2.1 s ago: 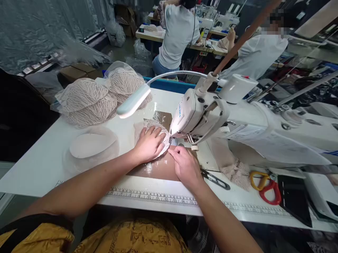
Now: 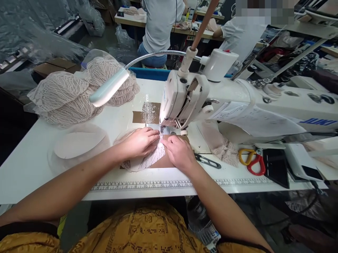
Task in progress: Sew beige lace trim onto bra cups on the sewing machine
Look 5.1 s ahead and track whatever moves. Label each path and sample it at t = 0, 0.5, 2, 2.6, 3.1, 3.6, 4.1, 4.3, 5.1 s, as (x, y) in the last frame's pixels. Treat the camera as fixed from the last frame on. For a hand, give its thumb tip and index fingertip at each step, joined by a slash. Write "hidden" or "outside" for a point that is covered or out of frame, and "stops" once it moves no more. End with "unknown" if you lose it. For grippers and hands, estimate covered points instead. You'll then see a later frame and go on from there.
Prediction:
beige lace bra cup: (142, 150) (143, 150) (139, 148) (139, 148) (139, 145) (139, 133) (139, 126) stops
left hand: (157, 146)/(161, 138) (158, 145)/(161, 135) (155, 157)/(163, 153) (155, 148)/(162, 144) (152, 144)/(161, 138) (153, 138)/(161, 133) (154, 135)/(162, 134) (152, 134)/(161, 131) (153, 134)/(161, 130)
right hand: (167, 144)/(161, 142) (168, 143)/(162, 141) (172, 163)/(162, 159) (173, 158)/(164, 154) (170, 152)/(164, 152) (169, 146)/(161, 143) (168, 142)/(161, 136) stops

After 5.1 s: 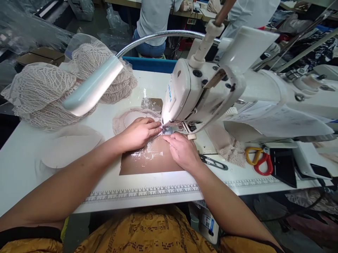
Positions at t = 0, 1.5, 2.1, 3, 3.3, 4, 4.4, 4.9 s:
beige lace bra cup: (137, 126) (144, 143) (144, 134) (142, 130) (142, 130) (140, 129) stops
left hand: (153, 134)/(163, 130) (157, 142)/(164, 137) (158, 141)/(164, 136) (156, 145)/(162, 141) (160, 146)/(164, 139) (161, 143)/(163, 132) (158, 145)/(162, 136) (160, 140)/(156, 141)
right hand: (173, 144)/(161, 136) (171, 143)/(163, 137) (171, 143)/(163, 137) (170, 143)/(162, 139) (171, 142)/(163, 135) (173, 143)/(165, 135) (168, 148)/(161, 145) (172, 146)/(164, 142)

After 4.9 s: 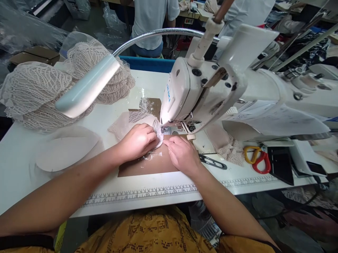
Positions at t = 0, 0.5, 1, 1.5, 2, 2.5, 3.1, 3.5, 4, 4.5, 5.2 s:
beige lace bra cup: (137, 129) (137, 129) (136, 130) (136, 130) (135, 130) (134, 126) (125, 119) (120, 118) stops
beige lace bra cup: (67, 151) (67, 151) (67, 151) (67, 151) (67, 151) (67, 151) (67, 151) (63, 165) (137, 190) (150, 167) (151, 165)
left hand: (159, 141)/(154, 142) (158, 139)/(157, 141) (161, 144)/(160, 143) (161, 146)/(161, 141) (160, 147)/(163, 137) (157, 136)/(160, 127) (143, 125)/(143, 115) (76, 139)/(54, 145) (140, 174)/(149, 153) (153, 139)/(156, 137) (159, 148)/(160, 140)
right hand: (172, 146)/(163, 143) (170, 146)/(163, 142) (172, 144)/(164, 139) (170, 144)/(163, 140) (169, 146)/(163, 144) (169, 144)/(162, 138) (168, 145)/(162, 140) (169, 146)/(161, 141) (170, 150)/(165, 153) (164, 153)/(164, 153) (165, 148)/(162, 140)

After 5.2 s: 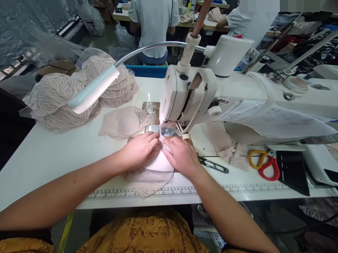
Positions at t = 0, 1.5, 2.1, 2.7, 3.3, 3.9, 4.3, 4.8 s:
beige lace bra cup: (151, 164) (141, 147) (140, 147) (143, 144) (145, 135) stops
left hand: (158, 149)/(159, 141) (155, 143)/(157, 139) (156, 148)/(164, 143) (157, 145)/(164, 139) (154, 139)/(161, 132) (152, 151)/(150, 146) (149, 138)/(139, 144) (139, 171)/(148, 170)
right hand: (164, 149)/(162, 141) (171, 144)/(162, 138) (170, 145)/(161, 139) (170, 143)/(163, 137) (169, 143)/(162, 137) (171, 146)/(162, 141) (167, 148)/(158, 145) (169, 147)/(159, 142)

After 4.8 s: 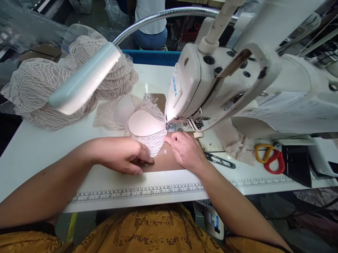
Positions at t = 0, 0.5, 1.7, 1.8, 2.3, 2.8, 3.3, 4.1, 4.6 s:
left hand: (145, 172)/(154, 170) (158, 146)/(168, 139) (160, 144)/(156, 145) (160, 142)/(153, 147) (157, 152)/(164, 150) (157, 152)/(163, 149) (159, 150)/(163, 147) (158, 139)/(166, 133) (157, 135)/(166, 131)
right hand: (174, 143)/(163, 137) (174, 143)/(165, 139) (173, 149)/(163, 148) (171, 149)/(163, 148) (174, 149)/(165, 149) (176, 150)/(166, 150) (173, 151)/(165, 150) (172, 147)/(166, 146) (176, 140)/(166, 134)

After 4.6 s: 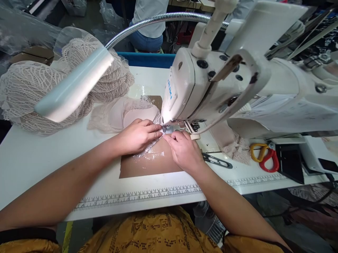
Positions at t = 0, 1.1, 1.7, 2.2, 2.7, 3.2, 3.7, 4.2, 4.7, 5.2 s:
beige lace bra cup: (142, 126) (145, 145) (145, 137) (145, 131) (142, 128) (138, 124) (130, 126) (144, 176) (142, 174) (142, 188)
black thread snips: (218, 162) (218, 162) (218, 162) (218, 162) (218, 162) (218, 162) (213, 158) (208, 155) (191, 153) (165, 151)
left hand: (154, 138)/(163, 134) (160, 154)/(161, 147) (160, 149)/(163, 137) (159, 145)/(162, 133) (159, 144)/(163, 137) (154, 138)/(160, 127) (145, 133)/(149, 135) (147, 159)/(153, 136) (155, 156)/(154, 152) (157, 165)/(157, 162)
right hand: (174, 142)/(164, 136) (176, 146)/(166, 140) (172, 150)/(165, 148) (169, 149)/(164, 147) (169, 146)/(164, 143) (168, 146)/(163, 138) (199, 159)/(191, 147) (214, 161)/(205, 150) (184, 155)/(174, 146) (152, 160)/(152, 144)

